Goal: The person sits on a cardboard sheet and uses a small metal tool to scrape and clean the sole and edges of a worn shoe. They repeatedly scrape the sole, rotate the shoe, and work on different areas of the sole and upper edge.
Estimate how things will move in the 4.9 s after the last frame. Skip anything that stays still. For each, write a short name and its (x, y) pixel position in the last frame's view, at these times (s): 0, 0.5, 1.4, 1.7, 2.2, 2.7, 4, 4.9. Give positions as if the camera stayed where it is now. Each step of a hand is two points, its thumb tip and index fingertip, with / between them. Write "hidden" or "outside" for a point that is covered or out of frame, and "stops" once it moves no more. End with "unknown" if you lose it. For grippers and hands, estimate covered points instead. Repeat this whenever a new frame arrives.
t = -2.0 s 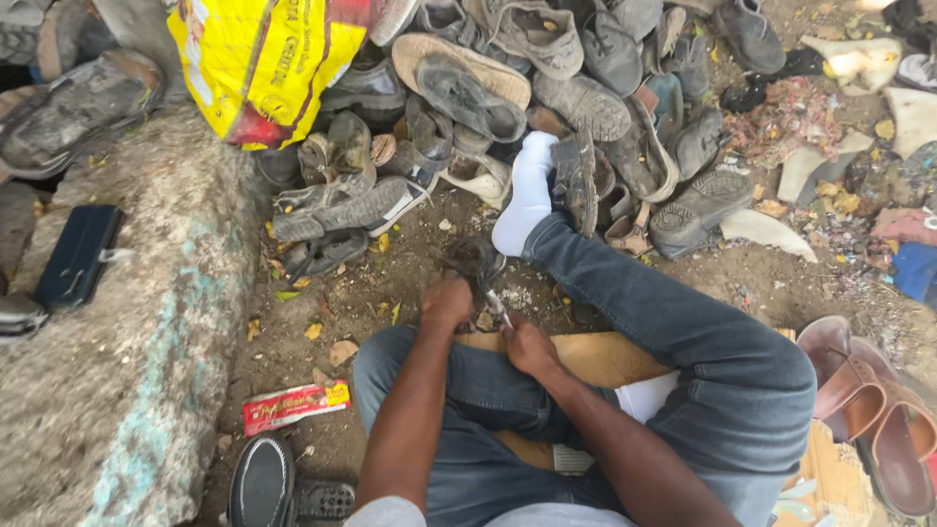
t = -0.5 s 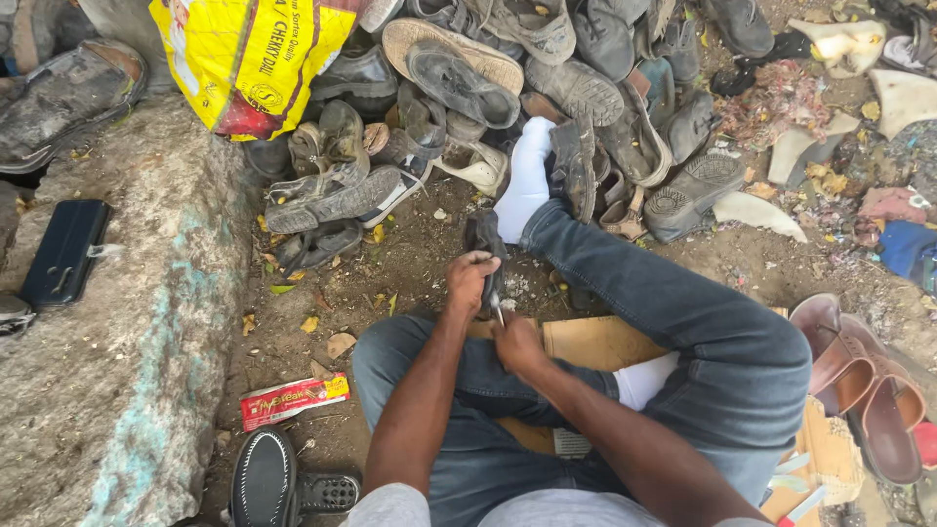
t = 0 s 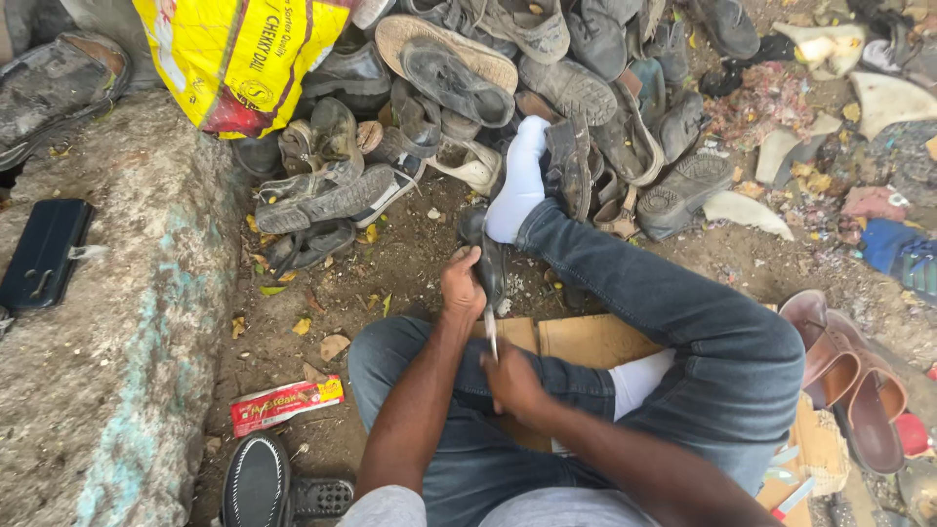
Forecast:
small metal knife: (492, 334) (493, 284) (477, 287) (474, 292) (483, 306) (480, 316) (513, 314) (524, 305)
worn black shoe with thin sole: (485, 256) (459, 268) (457, 262) (454, 267) (455, 272) (472, 284) (461, 257) (484, 272)
left hand: (474, 247)/(476, 250) (457, 259)/(438, 257) (450, 270)/(431, 263) (442, 270)/(424, 267) (438, 280)/(421, 283) (394, 294)/(379, 300) (451, 262)/(443, 258) (719, 296)/(715, 267)
right hand: (481, 349)/(488, 335) (495, 304)/(496, 288) (484, 300)/(482, 286) (477, 302)/(476, 293) (484, 316)/(477, 304) (502, 336)/(493, 322) (524, 327)/(517, 307) (530, 319)/(530, 309)

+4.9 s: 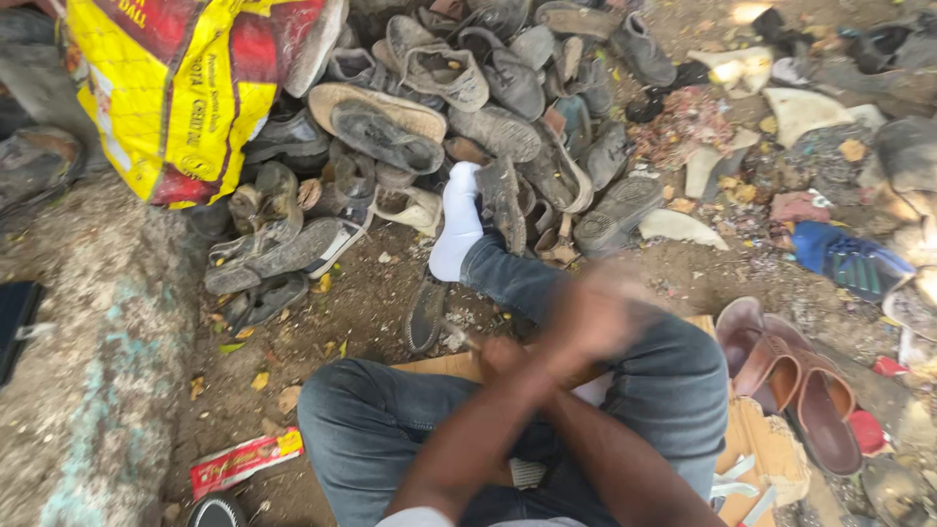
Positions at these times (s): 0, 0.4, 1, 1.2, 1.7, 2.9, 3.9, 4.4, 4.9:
small metal knife: (468, 340) (452, 328) (522, 236) (524, 220) (560, 155) (454, 292) (438, 323) (446, 328) (441, 332)
worn black shoe with thin sole: (426, 312) (428, 303) (240, 422) outside outside stops
dusty dark shoe: (501, 202) (501, 202) (501, 202) (501, 202) (506, 197) (419, 282) (411, 289) (413, 291) (386, 286)
left hand: (626, 312)/(621, 286) (416, 314)/(410, 321) (193, 475)/(191, 468) outside (299, 400)/(278, 384) (411, 307)/(396, 288) (393, 312)/(392, 312) (392, 296)/(387, 287) (358, 280)/(357, 282)
right hand: (474, 353)/(475, 343) (460, 343)/(458, 321) (507, 271)/(520, 261) (503, 244)/(525, 240) (534, 220)/(540, 217) (450, 304)/(461, 303) (449, 351)/(446, 323) (452, 353)/(453, 329) (441, 354)/(447, 333)

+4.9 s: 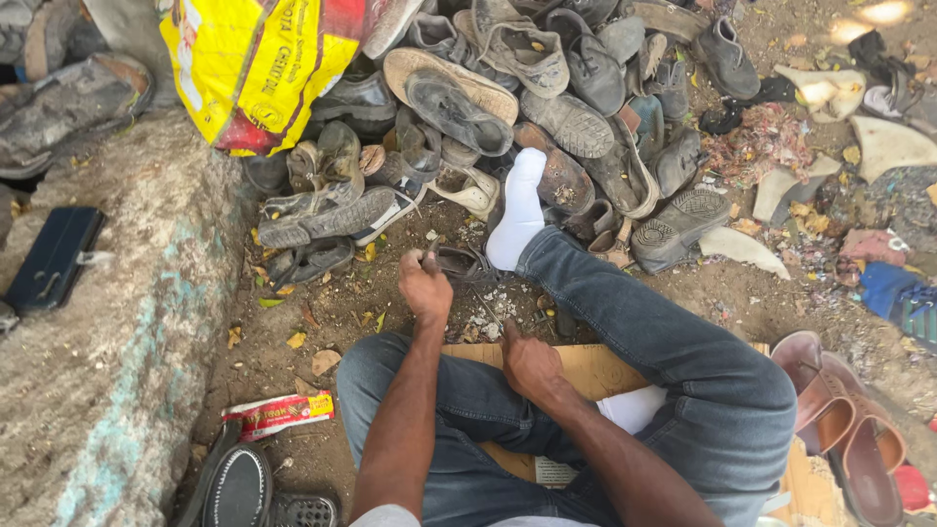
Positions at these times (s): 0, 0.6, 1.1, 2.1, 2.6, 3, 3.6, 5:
small metal knife: (505, 319) (504, 315) (511, 302) (494, 296) (492, 303) (486, 306) (487, 307) (473, 309)
dusty dark shoe: (454, 263) (478, 262) (492, 263) (477, 273) (475, 272) (479, 274) stops
left hand: (428, 254)/(427, 256) (431, 210)/(424, 200) (473, 269)/(474, 258) (465, 293)/(468, 288) (462, 292)/(462, 286) (461, 290)/(462, 280) (463, 287)/(460, 277) (476, 279)/(470, 275)
right hand: (503, 340)/(510, 320) (504, 340)/(507, 324) (514, 325)/(518, 305) (503, 314)/(506, 295) (495, 331)/(500, 298) (500, 341)/(505, 311) (492, 330)/(498, 314) (470, 322)/(470, 331)

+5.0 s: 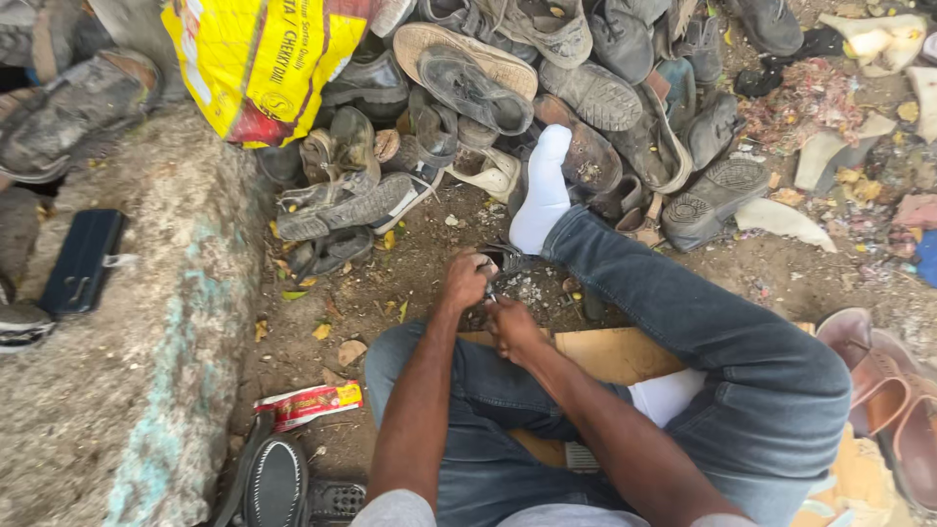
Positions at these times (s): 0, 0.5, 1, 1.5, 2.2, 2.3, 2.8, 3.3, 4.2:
small metal knife: (490, 300) (488, 311) (520, 346) (534, 372) (538, 351) (539, 357) (570, 332) (539, 288) (525, 294)
dusty dark shoe: (501, 263) (500, 273) (528, 283) (543, 287) (550, 288) (549, 291) (559, 279) (529, 269) (522, 255)
left hand: (492, 268)/(486, 263) (497, 267)/(500, 266) (531, 285)/(534, 285) (548, 284)/(553, 284) (551, 304)/(556, 294) (544, 326)/(551, 305) (552, 300)/(550, 302) (521, 262)/(523, 259) (520, 256)/(517, 250)
right hand: (489, 313)/(488, 322) (484, 322)/(482, 327) (508, 363)/(512, 361) (526, 376)/(527, 372) (529, 370)/(529, 372) (532, 369)/(534, 374) (565, 350)/(560, 350) (541, 299)/(542, 296) (523, 298)/(523, 292)

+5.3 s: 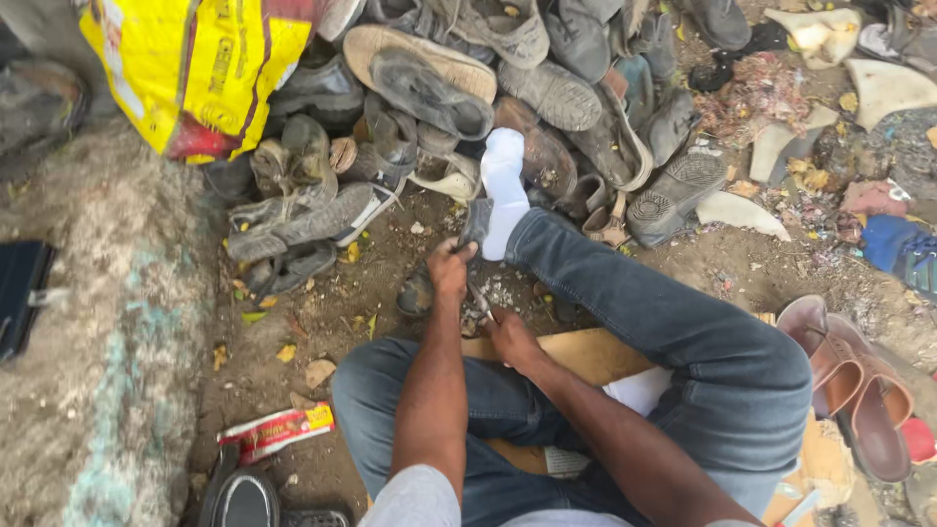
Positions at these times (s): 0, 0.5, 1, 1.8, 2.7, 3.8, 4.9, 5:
small metal knife: (482, 303) (486, 306) (492, 295) (482, 335) (474, 329) (497, 337) (465, 335) (455, 323)
dusty dark shoe: (476, 234) (464, 236) (467, 268) (451, 267) (455, 264) (450, 299) (432, 325) (429, 334)
left hand: (476, 248)/(472, 242) (467, 258)/(460, 262) (474, 268)/(475, 266) (469, 264)/(458, 258) (476, 288)/(451, 261) (448, 295)/(435, 288) (455, 350)/(439, 332) (456, 359)/(439, 341)
right hand: (486, 316)/(484, 316) (484, 309)/(484, 299) (490, 303)/(489, 295) (477, 325)/(478, 321) (473, 343)/(472, 342) (497, 359)/(497, 342) (482, 345)/(476, 331) (489, 348)/(480, 333)

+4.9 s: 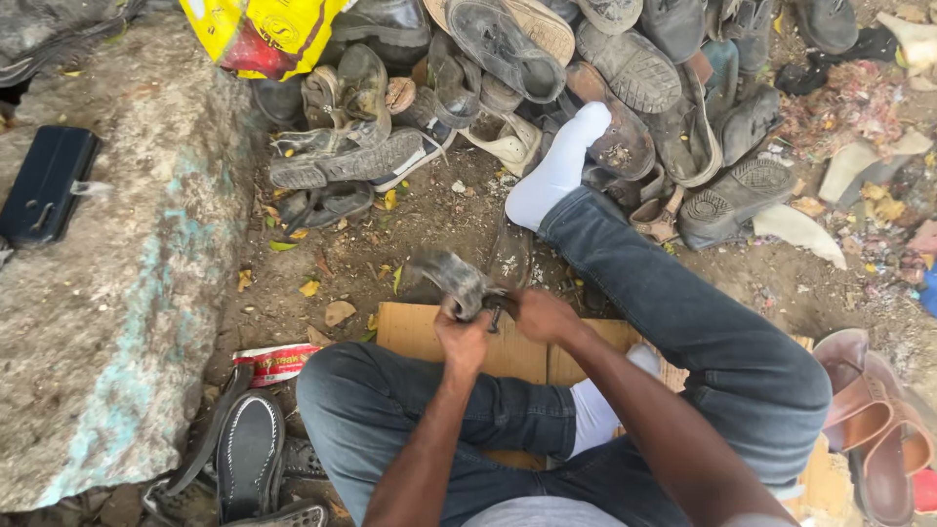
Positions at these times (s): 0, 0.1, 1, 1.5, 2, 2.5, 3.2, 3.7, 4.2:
small metal knife: (498, 296) (490, 283) (604, 262) (601, 263) (568, 274) (552, 276) (524, 247) (512, 233) (512, 243)
dusty dark shoe: (471, 281) (468, 289) (523, 260) (251, 388) (259, 487) stops
olive-grey worn shoe: (362, 95) (362, 95) (362, 95) (362, 95) (362, 95) (462, 236) (486, 225) (493, 211) (491, 218)
grey sneaker with treaded sole: (347, 160) (347, 160) (347, 160) (347, 160) (347, 160) (385, 142) (380, 167) stops
left hand: (485, 309)/(473, 288) (485, 318)/(472, 297) (538, 259)/(534, 254) (353, 412)/(358, 397) (337, 150)/(327, 107) (465, 268)/(461, 262) (496, 251)/(491, 240) (496, 238)/(485, 235) (491, 248)/(488, 240)
right hand: (513, 309)/(508, 294) (520, 314)/(513, 297) (609, 302)/(616, 271) (612, 306)/(617, 270) (581, 308)/(585, 273) (569, 315)/(570, 278) (539, 265)/(536, 240) (532, 268)/(530, 243) (529, 274)/(528, 248)

